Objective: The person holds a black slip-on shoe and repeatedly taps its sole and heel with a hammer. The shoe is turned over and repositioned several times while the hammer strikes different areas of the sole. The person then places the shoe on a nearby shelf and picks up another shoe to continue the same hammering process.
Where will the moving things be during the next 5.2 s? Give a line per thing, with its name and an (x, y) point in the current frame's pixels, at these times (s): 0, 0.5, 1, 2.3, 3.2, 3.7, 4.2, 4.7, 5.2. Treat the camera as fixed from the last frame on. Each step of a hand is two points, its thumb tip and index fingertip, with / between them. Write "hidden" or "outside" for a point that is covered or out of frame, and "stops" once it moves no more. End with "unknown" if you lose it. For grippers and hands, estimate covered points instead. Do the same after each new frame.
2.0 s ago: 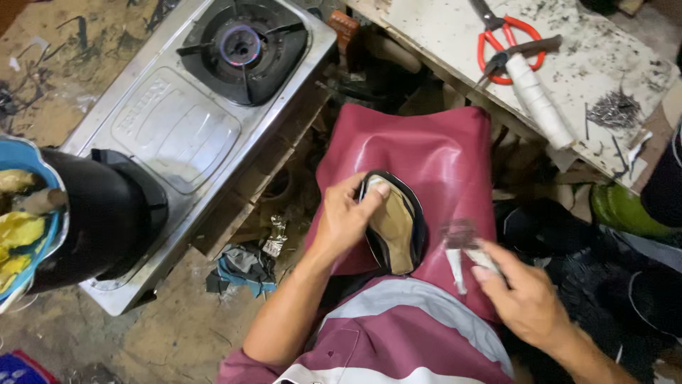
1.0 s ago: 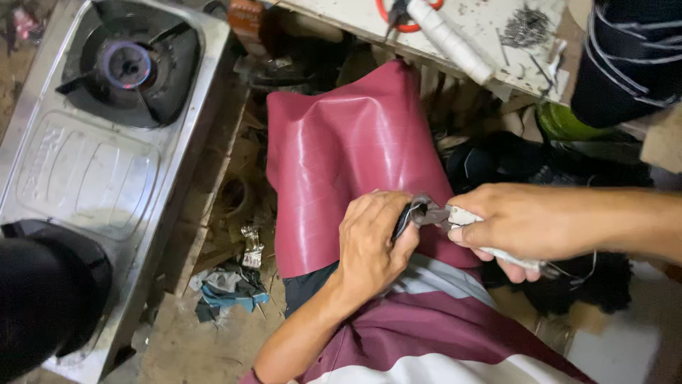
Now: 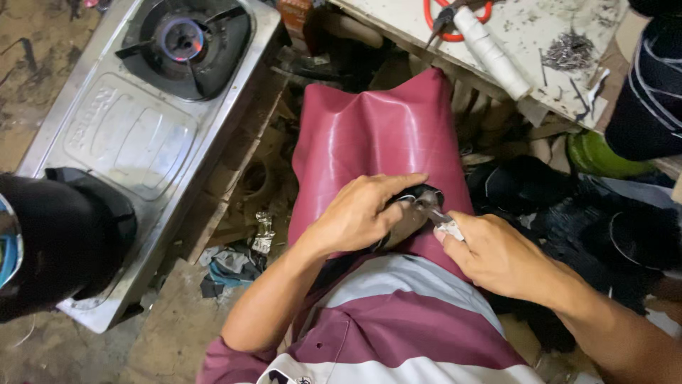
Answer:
black slip-on shoe on a wooden last: (405, 219) (400, 220) (387, 215) (362, 166) (361, 173) (369, 185) (372, 186) (399, 244) (396, 251)
metal pincers with white-wrapped handles: (448, 224) (439, 218) (421, 218) (441, 268) stops
left hand: (401, 207)/(423, 175) (403, 190)/(413, 177) (383, 191)/(384, 170) (318, 140)/(312, 99) (320, 154)/(346, 145) (334, 164)/(358, 159) (335, 164)/(359, 162) (364, 213)/(385, 193) (354, 216)/(352, 222)
right hand: (434, 229)/(445, 235) (434, 230)/(442, 230) (417, 227)/(424, 238) (445, 202)/(426, 195) (391, 242)/(395, 178) (393, 243)/(383, 211) (389, 258)/(391, 229) (434, 209)/(428, 202) (436, 212)/(434, 208)

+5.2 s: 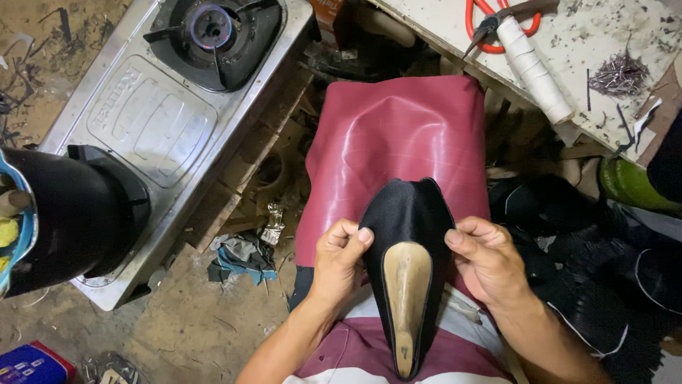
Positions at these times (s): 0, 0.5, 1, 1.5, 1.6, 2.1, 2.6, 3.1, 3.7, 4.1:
black slip-on shoe on a wooden last: (407, 272) (409, 278) (411, 210) (402, 166) (401, 167) (393, 173) (396, 165) (397, 169) (398, 170) (421, 153)
metal pincers with white-wrapped handles: (465, 306) (465, 306) (442, 293) (453, 276) (477, 263) (468, 184) (457, 174) (490, 176) (493, 190) (501, 211)
left hand: (367, 231)/(365, 237) (370, 235)/(434, 235) (387, 220)/(398, 179) (430, 196)/(428, 158) (428, 198)/(429, 161) (429, 198)/(429, 166) (428, 189)/(425, 157) (428, 198)/(423, 168) (435, 197)/(432, 163) (467, 148)/(452, 122)
right hand: (454, 236)/(452, 231) (452, 243)/(448, 239) (435, 262)/(440, 249) (440, 278)/(450, 260) (463, 270)/(474, 243) (469, 199)/(458, 192) (455, 178)/(458, 162) (476, 183)/(473, 183) (470, 186)/(469, 195) (480, 206)/(470, 197)

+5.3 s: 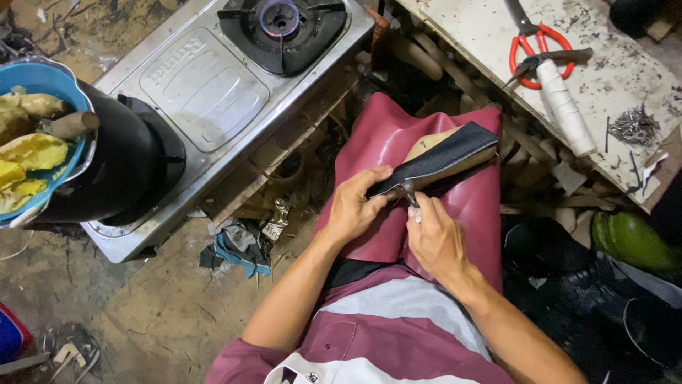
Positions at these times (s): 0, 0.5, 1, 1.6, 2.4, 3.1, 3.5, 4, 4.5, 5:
black slip-on shoe on a wooden last: (435, 160) (435, 160) (439, 160) (434, 159) (423, 186) (415, 208) (443, 222) (451, 231) stops
metal pincers with white-wrapped handles: (413, 208) (417, 204) (420, 207) (473, 201) (464, 258) (464, 251) (495, 242) (491, 227) (499, 241) (498, 220)
left hand: (385, 197)/(387, 172) (384, 194)/(390, 164) (401, 175)/(402, 153) (390, 191)/(389, 160) (382, 170)/(383, 154) (397, 180)/(412, 153) (460, 218)/(452, 174) (465, 229)/(469, 176) (467, 210)/(468, 177) (469, 217)/(472, 179)
right hand: (412, 214)/(415, 196) (419, 215)/(426, 209) (422, 215)/(425, 207) (462, 206)/(465, 199) (445, 244)/(469, 228) (455, 247)/(442, 241) (487, 255)/(483, 261) (515, 244)/(494, 206) (491, 247)/(481, 238) (512, 240)/(500, 195)

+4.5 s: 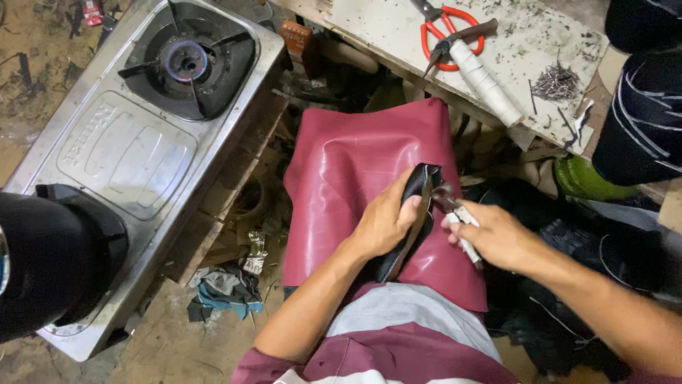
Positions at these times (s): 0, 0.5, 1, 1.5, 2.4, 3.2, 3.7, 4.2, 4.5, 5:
metal pincers with white-wrapped handles: (459, 219) (450, 202) (458, 204) (451, 213) (461, 210) (459, 214) (458, 216) (450, 216) (453, 219) (457, 222)
left hand: (417, 200)/(412, 166) (422, 206)/(416, 167) (431, 208)/(419, 168) (422, 189)/(421, 161) (429, 197)/(426, 175) (432, 197)/(431, 182) (432, 198)/(425, 190) (428, 191)/(423, 185) (430, 198)/(429, 190) (430, 201)/(424, 192)
right hand: (454, 227)/(444, 220) (467, 217)/(444, 177) (480, 222)/(451, 188) (456, 225)/(447, 195) (467, 224)/(447, 185) (475, 230)/(454, 185) (465, 228)/(455, 183) (456, 226)/(452, 188) (463, 230)/(459, 200) (461, 233)/(452, 200)

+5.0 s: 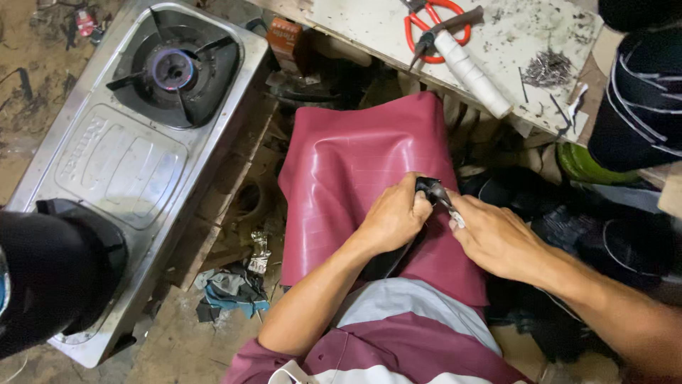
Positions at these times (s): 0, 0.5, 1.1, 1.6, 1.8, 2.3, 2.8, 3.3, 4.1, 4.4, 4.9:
black slip-on shoe on a wooden last: (405, 229) (400, 230) (400, 234) (382, 235) (371, 236) (374, 223) (376, 208) (377, 213) (375, 210) stops
metal pincers with white-wrapped handles: (452, 214) (444, 220) (442, 221) (403, 228) (386, 228) (433, 252) stops
cobbler's hammer with white-wrapped handle: (466, 66) (466, 66) (466, 66) (466, 66) (466, 66) (466, 66) (460, 43) (443, 171) (451, 196) (429, 191) (436, 198)
left hand: (422, 196)/(417, 186) (415, 196)/(410, 189) (412, 202)/(418, 193) (377, 204)/(387, 193) (358, 208)/(369, 194) (358, 174)/(380, 171) (352, 126)/(391, 143) (349, 135)/(391, 154) (344, 127)/(394, 146) stops
right hand: (453, 227)/(443, 193) (446, 231)/(441, 198) (448, 235)/(445, 206) (420, 242)/(417, 207) (404, 244)/(396, 202) (421, 222)/(431, 192) (457, 59)/(468, 26) (425, 192)/(424, 177) (414, 208)/(415, 207) (413, 211)/(410, 190) (415, 206)/(419, 200)

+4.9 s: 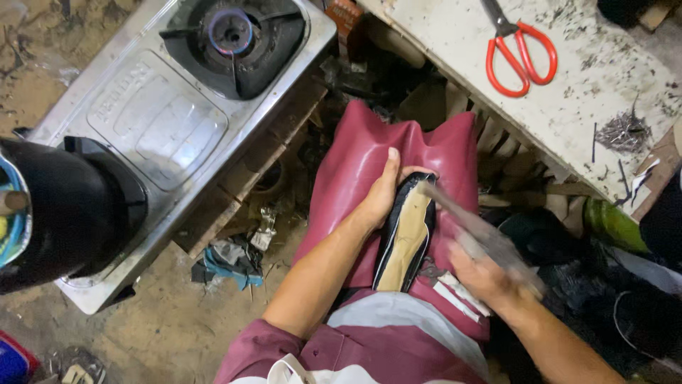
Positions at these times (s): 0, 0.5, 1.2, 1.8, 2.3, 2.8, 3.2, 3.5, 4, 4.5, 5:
black slip-on shoe on a wooden last: (406, 233) (406, 233) (407, 232) (408, 243) (400, 241) (408, 248) (418, 259) (420, 260) (426, 266) (402, 245) (407, 250)
metal pincers with white-wrapped handles: (455, 290) (455, 290) (455, 290) (455, 290) (447, 292) (505, 288) (463, 288) (496, 293) (473, 294) (573, 212) (662, 157)
cobbler's hammer with white-wrapped handle: (474, 243) (466, 206) (483, 212) (575, 122) (587, 149) stops
left hand: (396, 140)/(444, 170) (400, 140)/(444, 166) (401, 139)/(446, 162) (430, 197)/(422, 184) (408, 212)/(412, 191) (410, 221)/(414, 191) (428, 240)/(427, 204) (432, 240)/(432, 203) (441, 252)/(439, 215) (405, 213)/(406, 193) (417, 227)/(415, 198)
right hand: (449, 244)/(453, 237) (456, 232)/(466, 221) (468, 228)/(483, 207) (566, 146)/(584, 119) (438, 309)/(445, 269) (500, 320)/(457, 260) (459, 310)/(448, 287) (469, 315)/(458, 281) (460, 301)/(455, 303) (562, 227)/(567, 206) (662, 175)/(673, 158)

